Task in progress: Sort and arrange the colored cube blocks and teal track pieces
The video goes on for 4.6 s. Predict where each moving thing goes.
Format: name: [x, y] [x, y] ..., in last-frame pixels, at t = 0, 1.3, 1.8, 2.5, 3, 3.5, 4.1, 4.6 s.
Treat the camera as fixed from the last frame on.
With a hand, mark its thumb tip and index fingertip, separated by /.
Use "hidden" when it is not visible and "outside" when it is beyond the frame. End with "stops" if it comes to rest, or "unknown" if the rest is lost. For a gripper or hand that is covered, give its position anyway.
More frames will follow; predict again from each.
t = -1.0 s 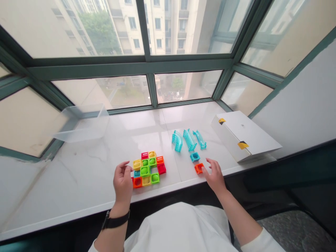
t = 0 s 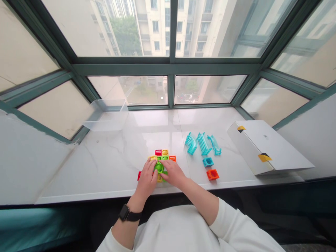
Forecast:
green cube block: [159, 167] [183, 164] [182, 166] [185, 163] [196, 163] [197, 159] [194, 162] [193, 162]
left hand: [155, 170]/[158, 161] [183, 173]/[180, 159] [182, 173]/[179, 161] [182, 167]/[179, 159] [184, 167]/[182, 161] [171, 166]/[172, 166] stops
right hand: [161, 174]/[158, 162] [187, 172]/[185, 159] [185, 174]/[183, 161] [187, 174]/[189, 156] [197, 168]/[196, 159] [198, 162]/[194, 154] [195, 165]/[191, 158] [195, 165]/[190, 158]

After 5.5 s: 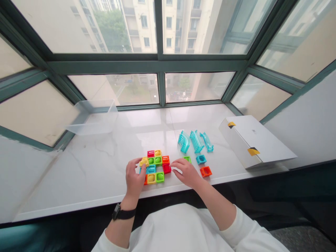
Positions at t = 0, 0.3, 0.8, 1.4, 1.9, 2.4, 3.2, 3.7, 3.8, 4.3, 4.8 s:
yellow cube block: [143, 162] [143, 162] [142, 159] [157, 165] [164, 170] [169, 167] [174, 174] [189, 174] [190, 174] [189, 174] [187, 173]
left hand: [144, 165]/[142, 160] [144, 165]/[141, 156] [141, 161]/[138, 156] [154, 167]/[154, 156] [162, 172]/[161, 158] [166, 175]/[166, 161] [176, 180]/[173, 165] [189, 182]/[189, 172] [189, 181]/[189, 171] [187, 181]/[187, 171] [186, 177]/[186, 168]
right hand: [174, 170]/[169, 167] [163, 181]/[157, 171] [162, 180]/[155, 174] [164, 173]/[161, 157] [170, 172]/[166, 158] [172, 173]/[170, 158] [177, 182]/[173, 171] [193, 181]/[188, 169] [196, 178]/[190, 166] [192, 168]/[187, 163] [185, 169]/[182, 161]

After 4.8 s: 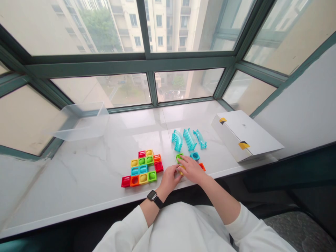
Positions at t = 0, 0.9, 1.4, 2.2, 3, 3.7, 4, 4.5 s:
right hand: [179, 168]/[177, 160] [194, 160]/[192, 155] [193, 161]/[192, 154] [201, 166]/[197, 163] [201, 160]/[198, 156] [193, 162]/[192, 155] [195, 162]/[193, 154] [188, 162]/[185, 158]

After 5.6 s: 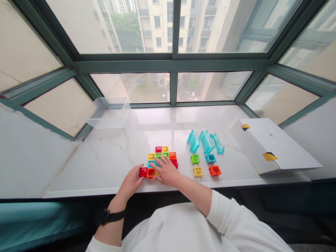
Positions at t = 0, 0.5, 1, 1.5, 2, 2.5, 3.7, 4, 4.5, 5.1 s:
red cube block: [143, 172] [135, 168] [149, 162] [181, 164] [181, 170] [179, 173] [215, 160] [234, 159] [227, 163] [227, 162]
left hand: [142, 176]/[143, 165] [137, 171]/[135, 164] [149, 169]/[145, 160] [175, 173]/[173, 157] [178, 170]/[181, 162] [177, 174]/[177, 168] [181, 169]/[179, 162] [168, 163]/[167, 158] stops

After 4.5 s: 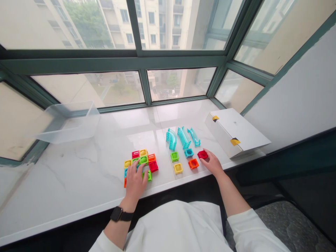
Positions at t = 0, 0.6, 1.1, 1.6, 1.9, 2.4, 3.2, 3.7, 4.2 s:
green cube block: [149, 176] [149, 176] [149, 176] [149, 176] [149, 176] [148, 175] [150, 177] [159, 174] [157, 175]
yellow cube block: [136, 180] [136, 180] [136, 180] [136, 180] [136, 180] hidden hidden [146, 179] [140, 179]
left hand: [146, 170]/[146, 164] [146, 170]/[146, 164] [146, 170]/[146, 164] [138, 170]/[139, 163] [124, 178]/[125, 170] [139, 171]/[145, 163] [143, 169]/[152, 167] [146, 168]/[151, 166] [146, 167]/[151, 165]
right hand: [202, 158]/[203, 149] [197, 160]/[197, 155] [196, 162]/[195, 159] [188, 157]/[186, 156] [159, 175]/[154, 172] [148, 182]/[147, 174] [149, 183]/[148, 176] [159, 179]/[158, 172] [158, 180]/[157, 173]

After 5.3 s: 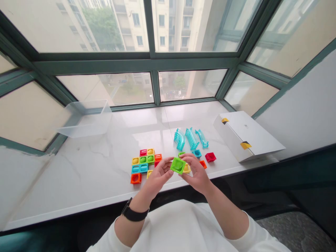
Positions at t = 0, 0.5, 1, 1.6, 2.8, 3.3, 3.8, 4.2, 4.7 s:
green cube block: [177, 166] [175, 171] [177, 169] [196, 151] [183, 154] stops
left hand: [173, 171]/[174, 159] [174, 178]/[170, 161] [177, 177]/[172, 161] [175, 164]/[173, 156] [180, 161]/[178, 152] [180, 161]/[179, 153] [180, 161]/[179, 153] [180, 161]/[179, 153] [169, 159]/[167, 152]
right hand: [180, 172]/[181, 162] [177, 183]/[177, 173] [180, 177]/[181, 164] [199, 157]/[200, 146] [188, 157]/[183, 149] stops

